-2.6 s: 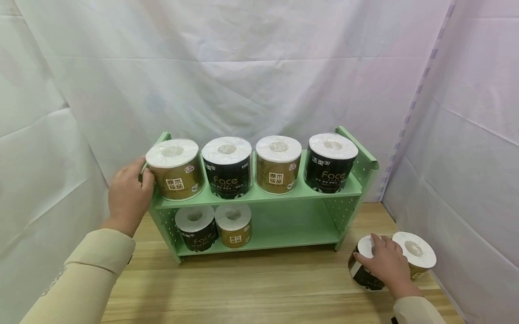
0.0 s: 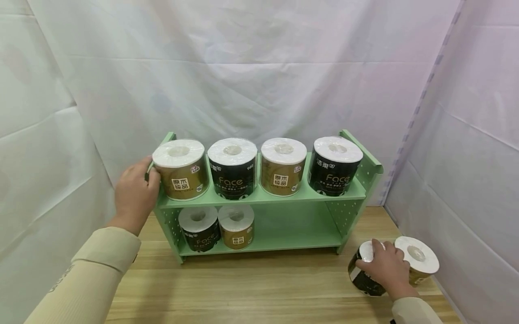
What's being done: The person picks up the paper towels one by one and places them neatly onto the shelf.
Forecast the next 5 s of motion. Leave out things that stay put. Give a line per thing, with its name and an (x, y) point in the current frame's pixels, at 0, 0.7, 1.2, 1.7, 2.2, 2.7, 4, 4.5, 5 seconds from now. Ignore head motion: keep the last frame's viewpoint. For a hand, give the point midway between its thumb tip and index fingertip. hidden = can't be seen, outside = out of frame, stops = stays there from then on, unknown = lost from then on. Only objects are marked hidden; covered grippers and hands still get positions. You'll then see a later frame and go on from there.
black-wrapped paper roll: (373, 268) (370, 271) (366, 269) (361, 269) (353, 264) (344, 258) (321, 247) (316, 246) (309, 242)
right hand: (369, 254) (366, 255) (362, 254) (358, 254) (351, 251) (342, 246) (319, 237) (314, 235) (307, 233)

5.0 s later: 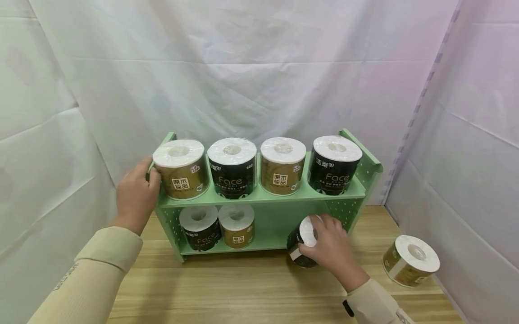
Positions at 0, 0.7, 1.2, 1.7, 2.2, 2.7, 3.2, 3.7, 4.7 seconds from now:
black-wrapped paper roll: (309, 241) (299, 235) (294, 231) (290, 229) (286, 228) (283, 226) (279, 225) stops
right hand: (307, 232) (295, 226) (287, 222) (282, 220) (279, 217) (275, 215) (271, 213) (270, 212) (266, 210)

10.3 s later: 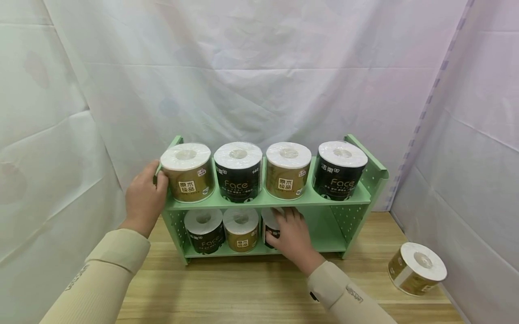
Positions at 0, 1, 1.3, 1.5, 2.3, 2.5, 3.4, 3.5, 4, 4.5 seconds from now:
right hand: (269, 221) (279, 240) (285, 243) (289, 246) (307, 245) (313, 247) (341, 249) (344, 249) (359, 248) (372, 248)

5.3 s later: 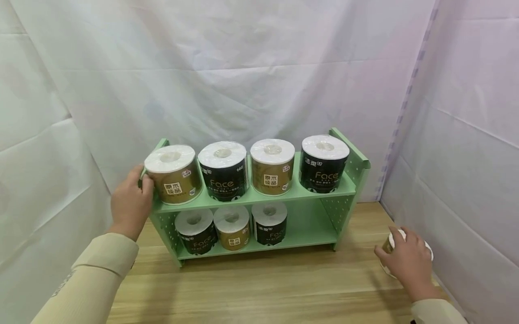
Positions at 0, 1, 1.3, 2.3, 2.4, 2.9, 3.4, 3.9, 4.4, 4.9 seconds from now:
right hand: (386, 240) (400, 242) (403, 242) stops

